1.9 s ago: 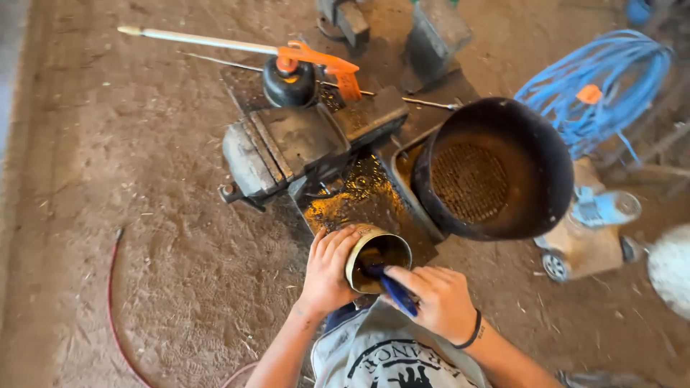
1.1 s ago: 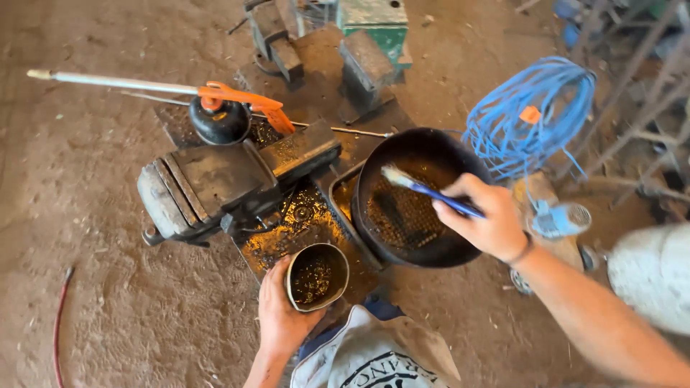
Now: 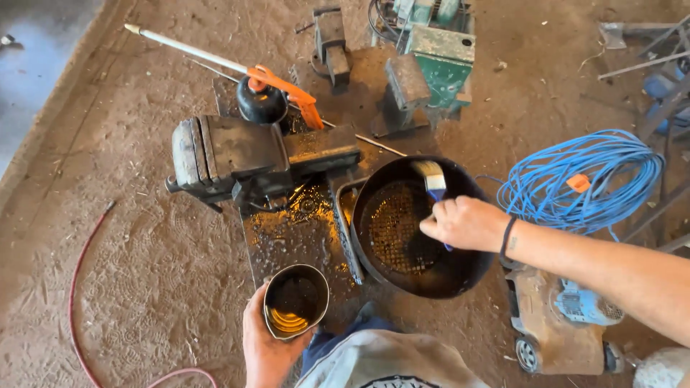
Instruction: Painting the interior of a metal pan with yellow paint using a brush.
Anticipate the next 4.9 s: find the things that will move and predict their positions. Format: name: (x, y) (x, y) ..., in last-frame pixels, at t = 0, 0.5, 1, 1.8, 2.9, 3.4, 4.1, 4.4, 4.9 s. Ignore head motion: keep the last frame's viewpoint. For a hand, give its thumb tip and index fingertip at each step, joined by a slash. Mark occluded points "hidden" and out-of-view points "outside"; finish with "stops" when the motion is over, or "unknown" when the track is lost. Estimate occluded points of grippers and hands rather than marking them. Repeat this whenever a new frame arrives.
open tin can: (295, 301) (286, 310) (310, 310) (349, 350) (337, 335) (347, 340) (376, 324) (362, 317) (353, 328)
blue-handled paintbrush: (438, 199) (417, 194) (424, 193) (426, 251) (431, 242) (430, 206) (417, 325) (454, 263) (415, 201)
left hand: (312, 328)/(264, 287) (299, 342)/(258, 291) (328, 339)/(277, 297) (383, 359)/(315, 362) (368, 353)/(301, 338) (375, 357)/(310, 342) (380, 341)/(358, 317) (374, 336)/(330, 311) (369, 348)/(321, 328)
right hand: (441, 217)/(439, 223) (415, 196)/(424, 197) (428, 202)/(431, 211) (427, 264)/(428, 257) (428, 253)/(436, 248) (437, 220)/(445, 222) (405, 331)/(415, 328) (471, 254)/(471, 250) (428, 211)/(433, 214)

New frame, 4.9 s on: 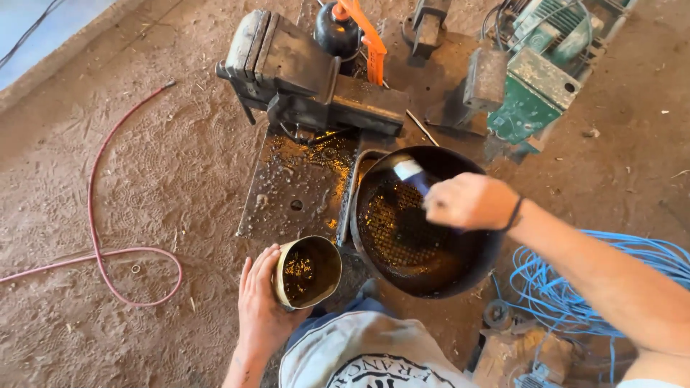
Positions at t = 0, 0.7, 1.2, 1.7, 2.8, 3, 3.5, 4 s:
open tin can: (306, 273) (311, 266) (306, 262) (290, 261) (302, 269) (310, 274) (313, 272) (322, 285)
blue-handled paintbrush: (425, 190) (409, 210) (426, 236) (460, 211) (419, 232) (426, 227) (437, 269) (419, 296)
left hand: (311, 298)/(277, 254) (314, 295)/(280, 248) (310, 289)/(274, 241) (297, 289)/(263, 235) (307, 299)/(272, 244) (317, 301)/(281, 248) (315, 302)/(283, 246) (317, 301)/(304, 262)
right hand: (431, 205)/(435, 210) (420, 229)/(422, 234) (422, 246)/(424, 250) (463, 220)/(463, 229) (416, 233)/(424, 237) (425, 238)/(429, 244) (434, 275)/(448, 276) (436, 304)/(437, 300)

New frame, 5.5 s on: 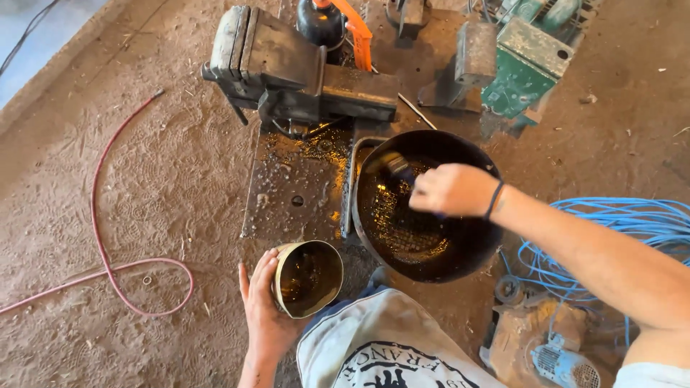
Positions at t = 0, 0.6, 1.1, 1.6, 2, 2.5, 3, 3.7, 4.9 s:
open tin can: (307, 279) (313, 276) (315, 275) (306, 275) (311, 267) (305, 266) (303, 268) (297, 269) (306, 265)
blue-handled paintbrush: (414, 183) (405, 193) (448, 203) (414, 161) (395, 226) (415, 226) (479, 202) (478, 178) (399, 201)
left hand: (320, 300)/(275, 262) (323, 299)/(282, 259) (327, 299)/(281, 260) (317, 296)/(272, 259) (320, 289)/(278, 248) (316, 288)/(274, 250) (313, 289)/(270, 251) (303, 292)/(264, 251) (315, 291)/(274, 245)
right hand: (422, 190)/(424, 200) (412, 209)/(423, 216) (451, 208)/(444, 210) (426, 155)/(425, 161) (395, 232)/(398, 237) (402, 232)/(415, 236) (475, 204)/(485, 207) (477, 192)/(478, 193) (408, 209)/(406, 218)

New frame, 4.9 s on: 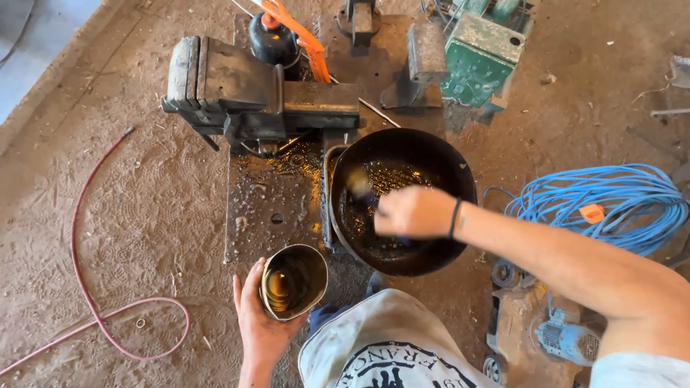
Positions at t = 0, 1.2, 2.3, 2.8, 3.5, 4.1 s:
blue-handled paintbrush: (375, 205) (391, 184) (339, 290) (383, 249) (387, 196) (386, 187)
left hand: (306, 306)/(258, 267) (316, 306)/(271, 267) (309, 297)/(290, 270) (311, 293)/(264, 260) (312, 305)/(262, 275) (316, 306)/(264, 275)
right hand: (385, 211)/(384, 220) (377, 181)/(376, 180) (322, 306)/(328, 289) (395, 271)/(395, 248) (387, 187)/(390, 198) (391, 197)/(391, 203)

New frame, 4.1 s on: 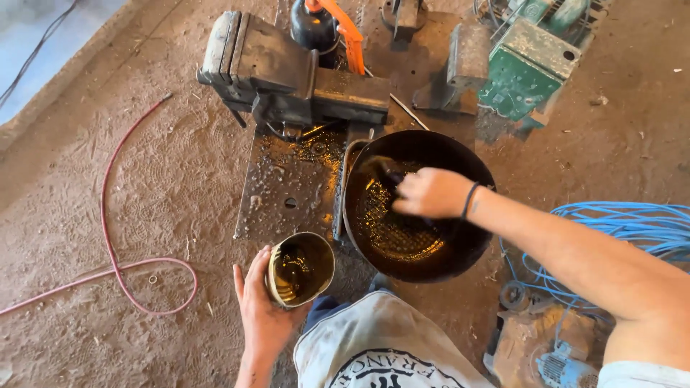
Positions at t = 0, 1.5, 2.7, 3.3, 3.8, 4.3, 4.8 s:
open tin can: (300, 269) (284, 269) (292, 259) (291, 260) (285, 266) (291, 263) (286, 266)
blue-handled paintbrush: (401, 188) (384, 229) (402, 229) (436, 229) (459, 186) (398, 189) (390, 204)
left hand: (311, 294)/(265, 256) (296, 295)/(249, 253) (301, 287)/(259, 242) (298, 289)/(257, 244) (297, 292)/(251, 250) (300, 291)/(259, 246) (298, 293)/(253, 252)
right hand: (405, 199)/(404, 204) (389, 257)/(397, 253) (391, 245)/(392, 245) (433, 239)/(440, 242) (458, 178)/(467, 183) (387, 191)/(388, 191) (378, 212)/(380, 215)

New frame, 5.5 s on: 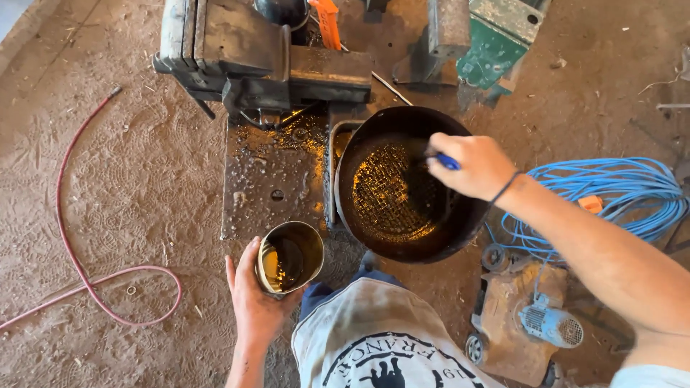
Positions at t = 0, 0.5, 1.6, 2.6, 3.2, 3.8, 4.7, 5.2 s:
open tin can: (290, 258) (293, 260) (361, 239) (273, 256) (272, 256) (282, 254) stops
blue-handled paintbrush: (434, 155) (446, 176) (416, 261) (398, 197) (375, 192) (393, 206) (376, 192) (400, 183)
left hand: (303, 282)/(254, 245) (306, 284)/(257, 244) (365, 270)/(354, 225) (287, 282)/(232, 249) (286, 281)/(231, 249) (294, 281)/(241, 244) (296, 285)/(242, 248) (297, 286)/(243, 248)
right hand: (432, 163)/(437, 156) (446, 175)/(449, 175) (389, 265)/(406, 257) (382, 207)/(398, 215) (355, 202)/(371, 209) (377, 210)/(383, 216) (383, 206)/(390, 213) (405, 191)/(406, 202)

